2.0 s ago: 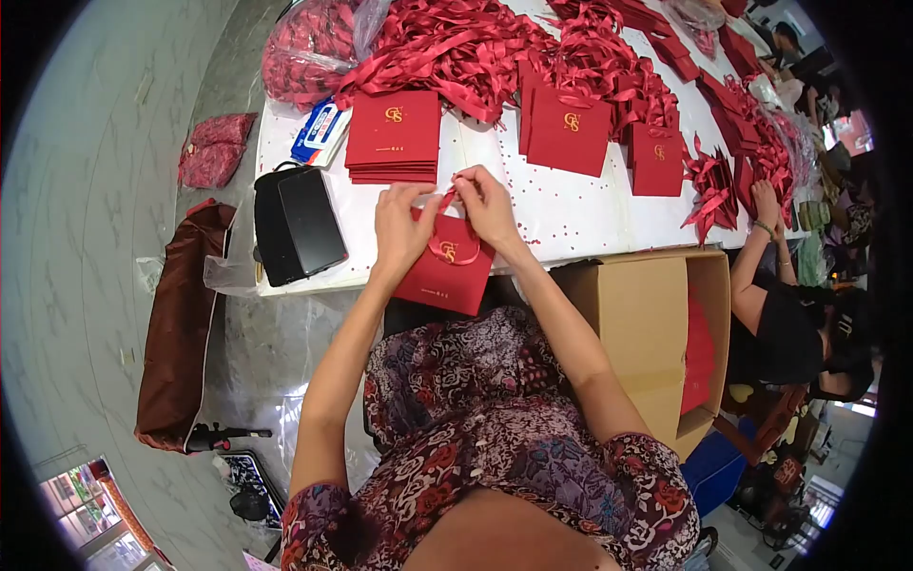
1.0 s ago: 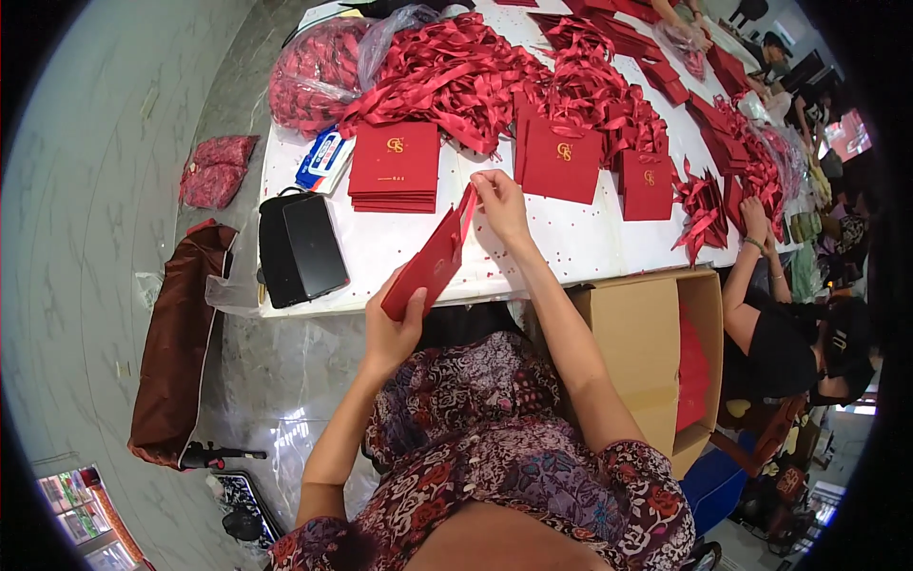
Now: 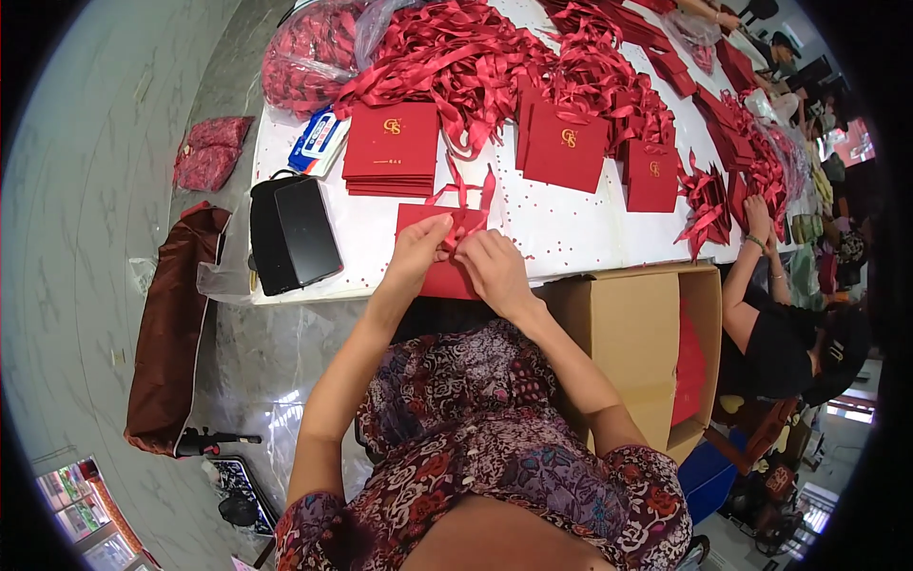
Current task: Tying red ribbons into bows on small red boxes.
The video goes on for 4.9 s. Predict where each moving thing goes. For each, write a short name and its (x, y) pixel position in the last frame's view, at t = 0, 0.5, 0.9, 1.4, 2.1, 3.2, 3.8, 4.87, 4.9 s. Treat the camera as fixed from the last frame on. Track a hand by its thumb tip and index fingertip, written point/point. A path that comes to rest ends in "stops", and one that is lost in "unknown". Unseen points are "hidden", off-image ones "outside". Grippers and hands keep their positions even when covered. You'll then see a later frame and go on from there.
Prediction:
red paper gift bag with gold logo: (442, 251) (442, 251) (446, 253) (446, 259) (444, 267) (451, 262) (451, 264) stops
red satin ribbon: (474, 224) (476, 246) (496, 210) (492, 199) (482, 243) (483, 228) (495, 237) (449, 225) (450, 226)
left hand: (448, 221)/(459, 220) (466, 237)/(469, 231) (452, 231)/(448, 204) (455, 232)/(456, 216) (446, 237)/(456, 225) (456, 226)/(448, 206) (425, 243)/(416, 217) (439, 234)/(431, 225) (439, 235)/(432, 226)
right hand: (464, 255)/(468, 250) (475, 225)/(470, 221) (500, 221)/(497, 224) (472, 228)/(481, 227) (474, 219)/(479, 214) (489, 167)/(497, 167) (446, 231)/(449, 226) (461, 206)/(464, 204) (458, 207)/(463, 205)

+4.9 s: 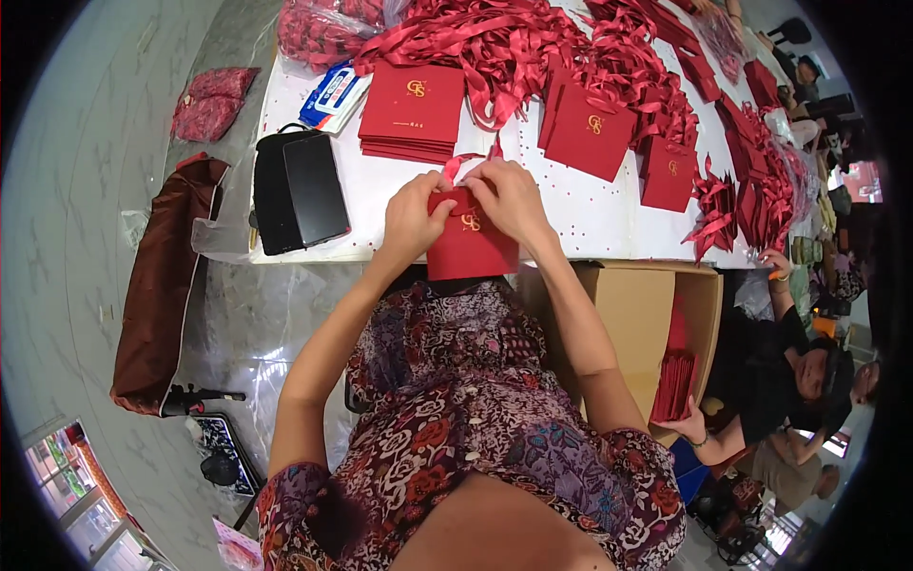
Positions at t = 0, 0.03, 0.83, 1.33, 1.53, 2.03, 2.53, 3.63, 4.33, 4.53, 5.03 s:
red paper gift bag with gold logo: (471, 234) (471, 236) (463, 246) (460, 243) (461, 248) (456, 251) (464, 247) (488, 219) (589, 132) (602, 138) (599, 146)
red satin ribbon: (464, 196) (465, 196) (486, 223) (479, 222) (478, 219) (478, 218) (475, 210) (504, 142) (604, 100) (613, 112) (609, 119)
left hand: (452, 203)/(445, 193) (453, 204)/(446, 194) (449, 206)/(452, 199) (448, 200)/(449, 192) (452, 206)/(447, 198) (464, 186)/(455, 177) (466, 174)/(461, 173) (486, 210)/(467, 146) (485, 148)/(468, 100) (444, 154)/(441, 107) (415, 168)/(435, 140)
right hand: (478, 178)/(481, 175) (476, 178)/(480, 177) (459, 184)/(468, 194) (453, 181)/(457, 189) (477, 149)/(481, 157) (491, 193)/(506, 196) (476, 176)/(477, 178) (508, 108)/(508, 116) (604, 153)/(630, 138) (613, 152)/(645, 142) (484, 136)/(488, 128)

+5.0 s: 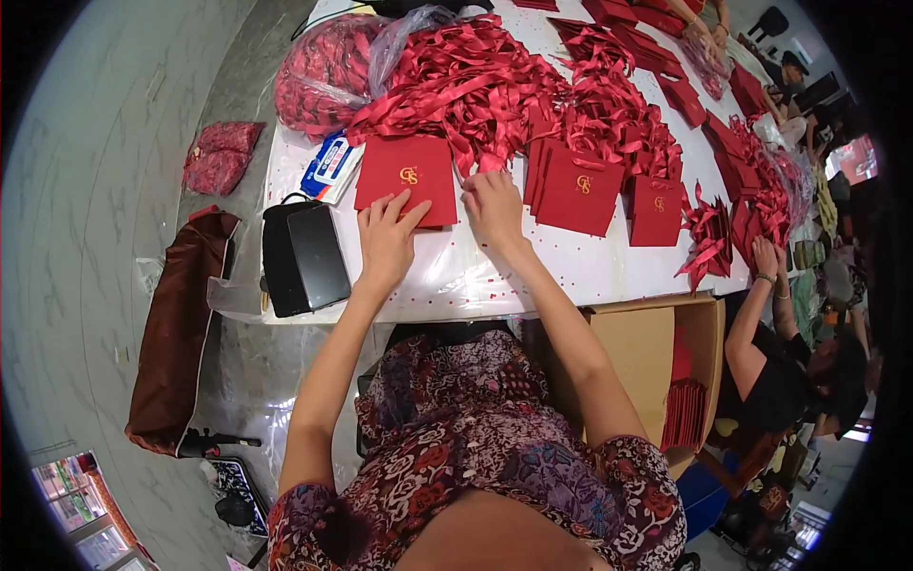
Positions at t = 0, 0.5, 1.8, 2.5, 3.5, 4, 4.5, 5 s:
red paper gift bag with gold logo: (407, 181) (444, 283) (454, 288) (437, 291) (441, 289) (442, 280) stops
red satin ribbon: (488, 168) (508, 244) (536, 237) (488, 271) (488, 257) (490, 271) (492, 244) (492, 245)
left hand: (409, 230)/(425, 203) (447, 328)/(464, 305) (458, 259)/(453, 241) (452, 263)/(457, 254) (461, 252)/(451, 242) (500, 289)/(500, 284) (456, 277)/(473, 285) (444, 272)/(458, 280)
right hand: (471, 193)/(475, 186) (513, 248)/(515, 243) (468, 250)/(480, 249) (470, 246)/(476, 252) (501, 260)/(508, 255) (485, 228)/(484, 228) (465, 284)/(460, 271) (456, 279)/(460, 273)

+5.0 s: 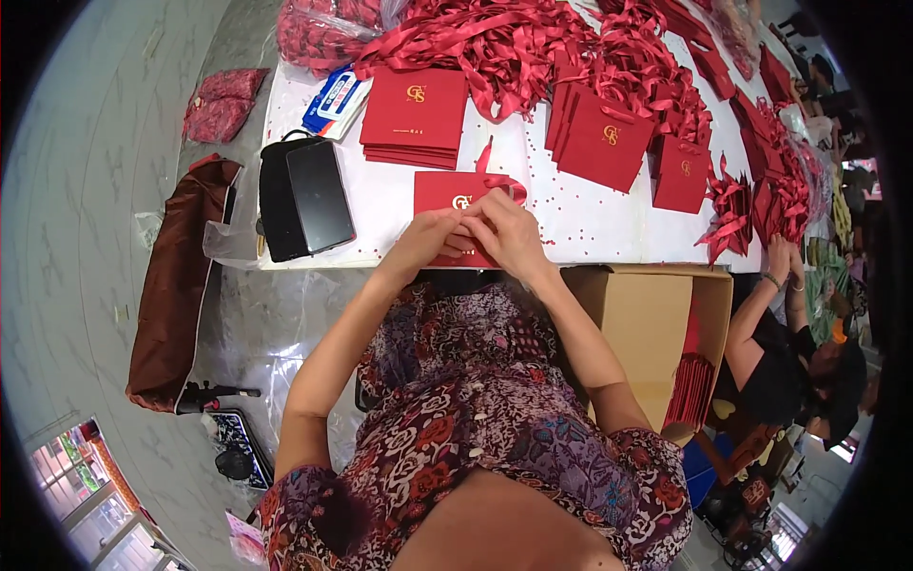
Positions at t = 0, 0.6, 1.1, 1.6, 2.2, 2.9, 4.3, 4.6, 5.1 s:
red paper gift bag with gold logo: (461, 218) (479, 226) (482, 229) (494, 225) (474, 251) (471, 246) (472, 249) (478, 223) (463, 213)
red satin ribbon: (509, 187) (532, 191) (538, 205) (528, 189) (513, 253) (517, 252) (500, 228) (512, 223) (525, 155)
left hand: (456, 213)/(470, 222) (455, 210)/(442, 177) (452, 201)/(455, 190) (460, 195)/(456, 189) (470, 208)/(470, 201) (463, 202)/(463, 195) (478, 176)/(475, 173) (457, 201)/(445, 184) (463, 234)/(454, 213)
right hand: (469, 221)/(474, 215) (476, 200)/(485, 197) (471, 200)/(481, 199) (469, 200)/(476, 201) (476, 198)/(476, 205) (467, 193)/(469, 198) (484, 168)/(484, 174) (518, 154)/(522, 158) (524, 119)/(525, 126)

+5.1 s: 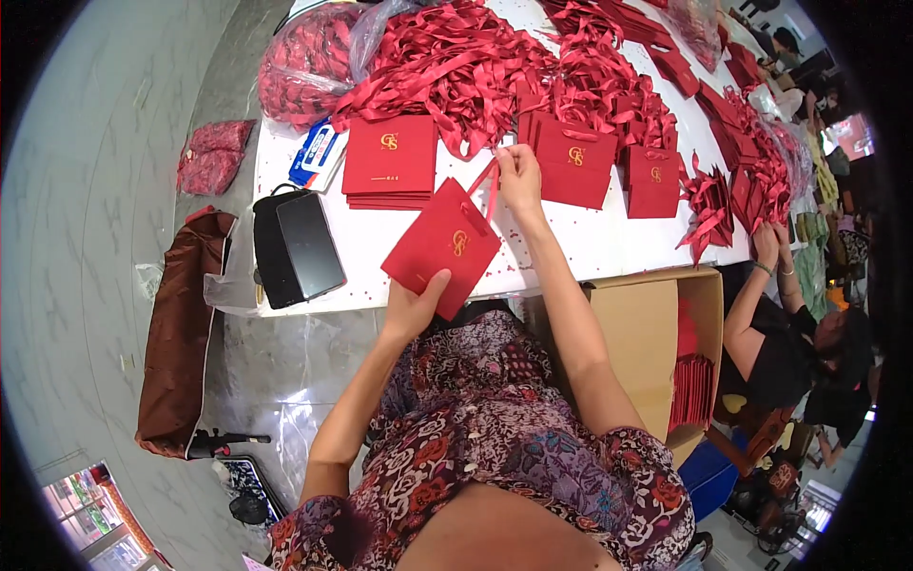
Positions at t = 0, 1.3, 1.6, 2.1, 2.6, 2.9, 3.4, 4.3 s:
red paper gift bag with gold logo: (442, 248) (440, 262) (440, 262) (440, 264) (448, 273) (450, 273) (447, 272) (435, 267)
red satin ribbon: (485, 188) (443, 192) (443, 192) (443, 192) (443, 192) (443, 192) (443, 192) (453, 195)
red satin ribbon: hidden (477, 210) (488, 223) (488, 239) (490, 212) (491, 210) (491, 209) (487, 270)
left hand: (443, 268)/(434, 249) (465, 191)/(472, 201) (454, 192)/(456, 203) (463, 232)/(460, 213) (453, 243)/(447, 223) (454, 243)/(447, 229) (454, 241)/(458, 228) (466, 245)/(467, 237)
right hand: (491, 152)/(493, 158) (488, 220)/(495, 234) (503, 221)/(515, 224) (508, 201)/(500, 194) (471, 241)/(479, 244) (470, 243)/(479, 245) (468, 242)/(477, 242) (465, 227)/(472, 236)

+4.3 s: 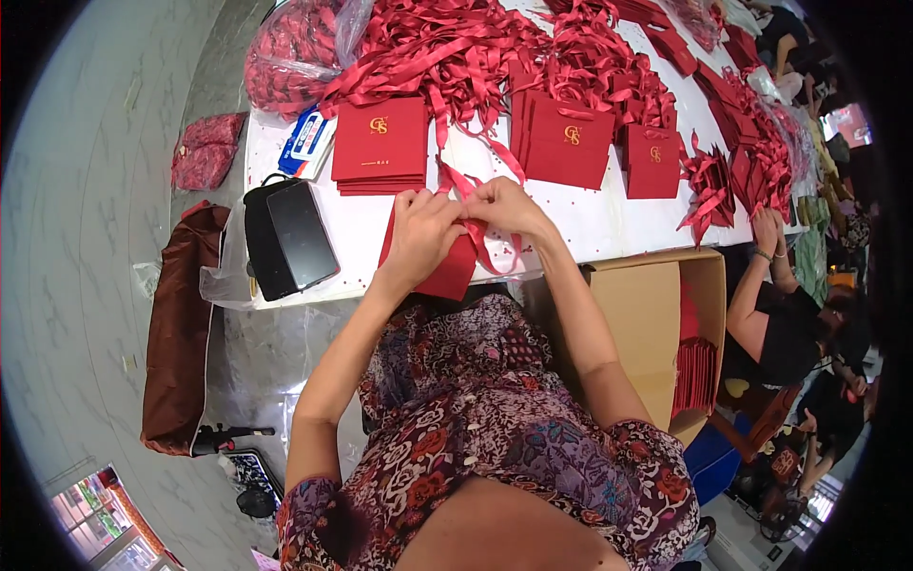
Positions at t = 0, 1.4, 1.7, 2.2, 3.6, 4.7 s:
red paper gift bag with gold logo: (431, 251) (436, 254) (434, 256) (438, 257) (447, 269) (455, 272)
red satin ribbon: (485, 253) (490, 232) (460, 215) (439, 219) (480, 249) (465, 231)
left hand: (462, 228)/(464, 220) (455, 216)/(454, 208) (439, 215)/(446, 214) (408, 230)/(404, 209) (440, 238)/(439, 230) (429, 214)/(421, 211)
right hand: (461, 210)/(469, 218) (490, 188)/(500, 188) (447, 226)/(452, 220) (433, 225)/(439, 221) (440, 224)/(441, 231) (463, 204)/(473, 203)

